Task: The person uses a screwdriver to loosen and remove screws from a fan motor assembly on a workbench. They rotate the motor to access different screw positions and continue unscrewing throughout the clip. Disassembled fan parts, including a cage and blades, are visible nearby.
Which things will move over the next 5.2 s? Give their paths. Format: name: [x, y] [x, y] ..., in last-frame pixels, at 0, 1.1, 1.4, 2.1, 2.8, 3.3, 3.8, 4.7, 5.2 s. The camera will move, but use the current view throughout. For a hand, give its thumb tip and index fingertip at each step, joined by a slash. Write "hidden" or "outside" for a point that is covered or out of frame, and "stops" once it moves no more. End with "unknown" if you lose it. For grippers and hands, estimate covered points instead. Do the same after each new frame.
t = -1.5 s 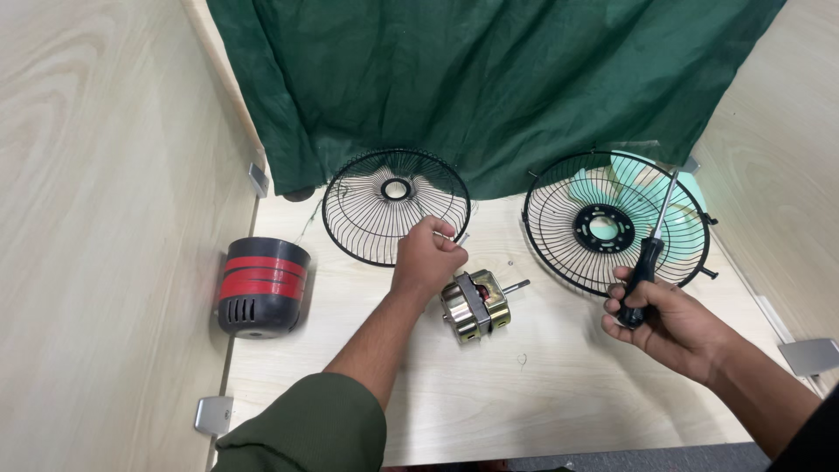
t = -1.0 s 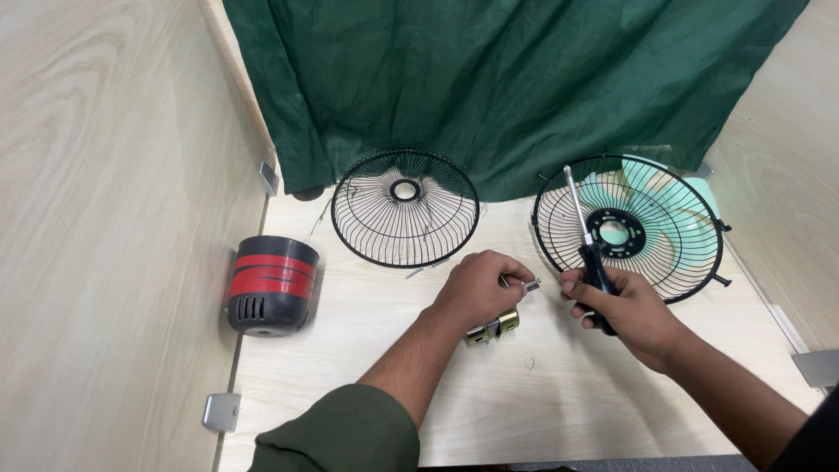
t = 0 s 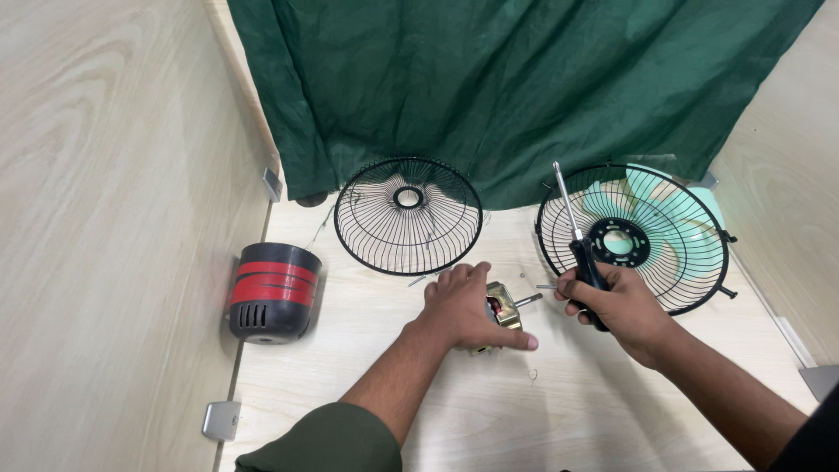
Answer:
black-handled screwdriver: [581, 246] [547, 244] [529, 248] [506, 274] [527, 264] [552, 258] [582, 272] [598, 298] [596, 288]
metal fan motor: [496, 312] [510, 323] [510, 323] [511, 322] [511, 321] [503, 326] stops
silver screw: [547, 286] [524, 286] [520, 291] hidden hidden hidden hidden hidden hidden
left hand: [526, 348]/[481, 269] [523, 370]/[495, 284] [525, 370]/[495, 284] [524, 370]/[494, 283] [526, 369]/[495, 283] [502, 306]/[457, 269] [427, 307]/[427, 312] [481, 298]/[473, 305] [481, 295]/[469, 303]
right hand: [566, 285]/[561, 290] [536, 284]/[541, 284] [526, 291]/[527, 287] [529, 308]/[517, 261] [534, 300]/[523, 284] [553, 284]/[552, 279] [603, 309]/[601, 278] [632, 313]/[623, 297] [635, 298]/[616, 284]

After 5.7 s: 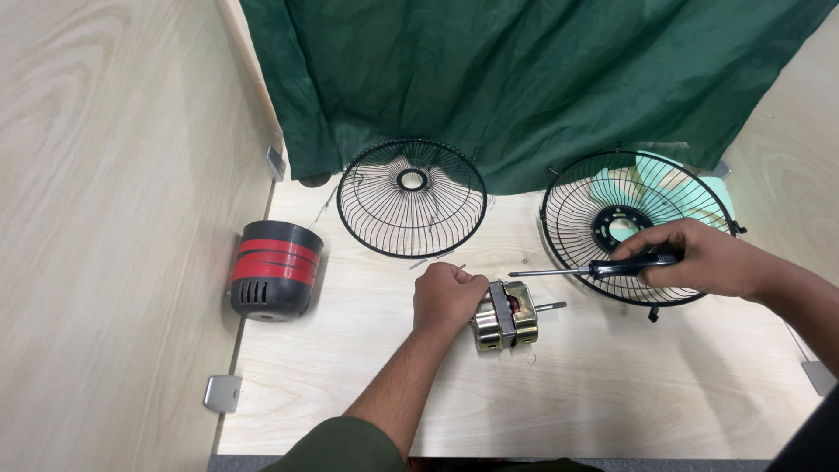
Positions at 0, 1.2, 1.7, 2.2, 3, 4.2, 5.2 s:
right hand: [638, 279]/[614, 263] [634, 277]/[611, 262] [632, 281]/[610, 265] [633, 276]/[612, 266] [634, 279]/[611, 264] [639, 229]/[636, 259] [652, 237]/[655, 265]

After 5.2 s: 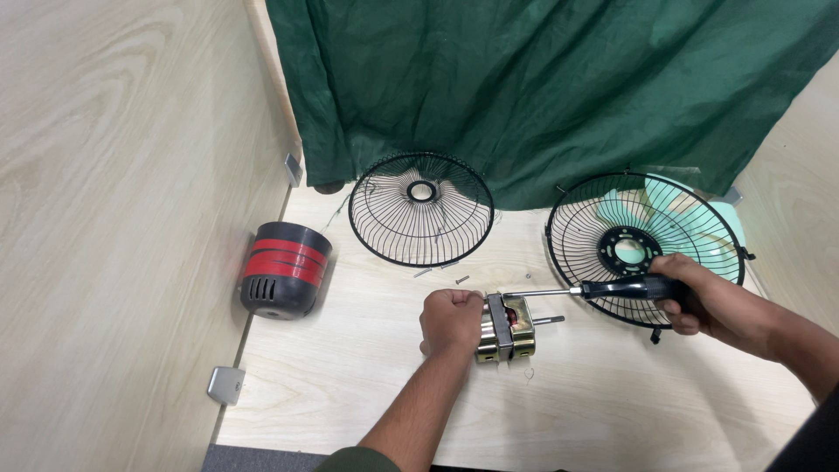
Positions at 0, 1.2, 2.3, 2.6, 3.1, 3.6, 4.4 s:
black-handled screwdriver: [591, 290] [588, 285] [586, 284] [586, 284] [584, 282] [581, 280] [580, 275]
right hand: [660, 258]/[662, 286] [658, 260]/[640, 280] [667, 272]/[648, 274] [654, 259]/[649, 277] [654, 257]/[644, 269] [652, 261]/[636, 262] [652, 257]/[636, 257]

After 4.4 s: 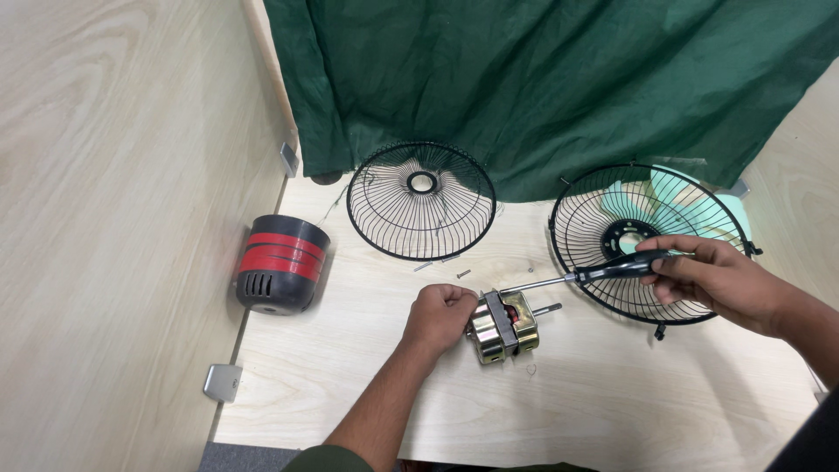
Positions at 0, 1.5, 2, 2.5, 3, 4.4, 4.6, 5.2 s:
left hand: [473, 299]/[473, 304] [499, 314]/[480, 287] [499, 317]/[483, 293] stops
right hand: [660, 256]/[643, 256] [673, 266]/[653, 273] [669, 258]/[653, 298] [671, 248]/[686, 260] [683, 266]/[677, 260] [666, 268]/[652, 287] [657, 261]/[646, 275] [678, 267]/[657, 253]

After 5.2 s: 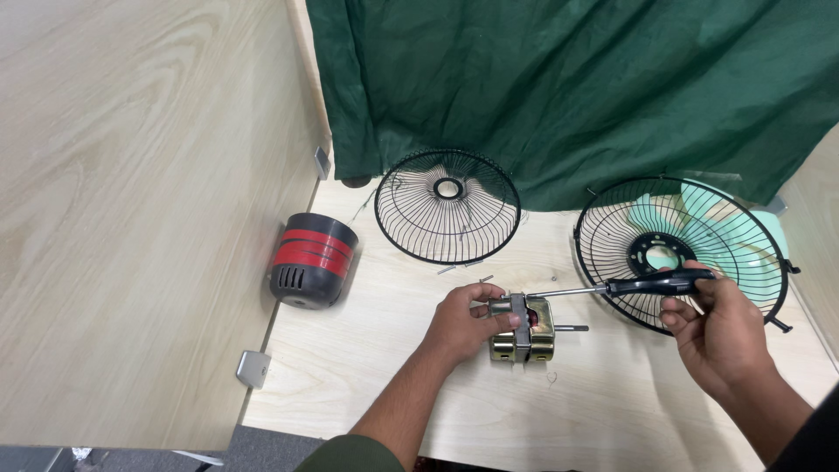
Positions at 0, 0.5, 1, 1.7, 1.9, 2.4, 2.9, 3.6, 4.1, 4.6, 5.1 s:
black-handled screwdriver: [615, 287] [615, 289] [613, 284] [613, 295] [613, 294] [610, 295] stops
right hand: [706, 280]/[685, 264] [713, 278]/[681, 274] [687, 252]/[714, 270] [692, 270]/[710, 287] [693, 273]/[715, 282] [691, 270]/[712, 288] [684, 286]/[701, 282] [690, 297]/[703, 288] [694, 295]/[700, 298] [690, 286]/[709, 305] [687, 303]/[704, 298]

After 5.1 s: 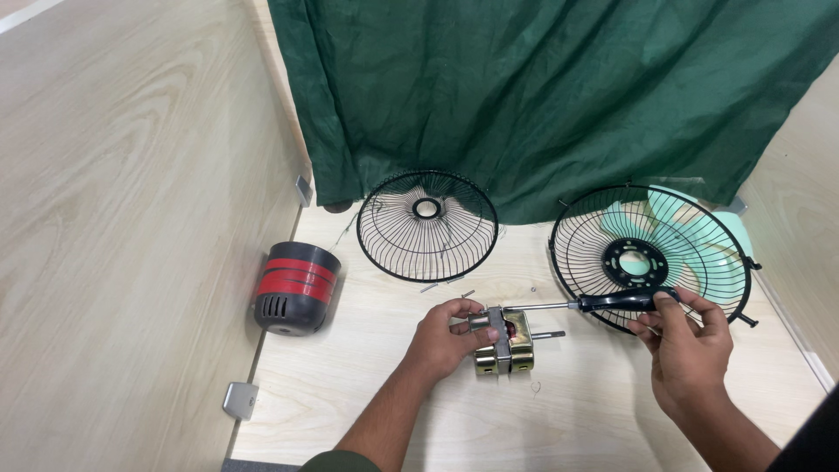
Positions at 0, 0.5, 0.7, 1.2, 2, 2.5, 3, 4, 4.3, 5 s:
right hand: [662, 302]/[678, 295] [663, 297]/[679, 292] [661, 300]/[681, 295] [678, 290]/[675, 297] [667, 303]/[681, 292] [668, 287]/[690, 302] [663, 290]/[672, 295] [673, 295]/[681, 285] [666, 287]/[683, 291] [661, 285]/[693, 299]

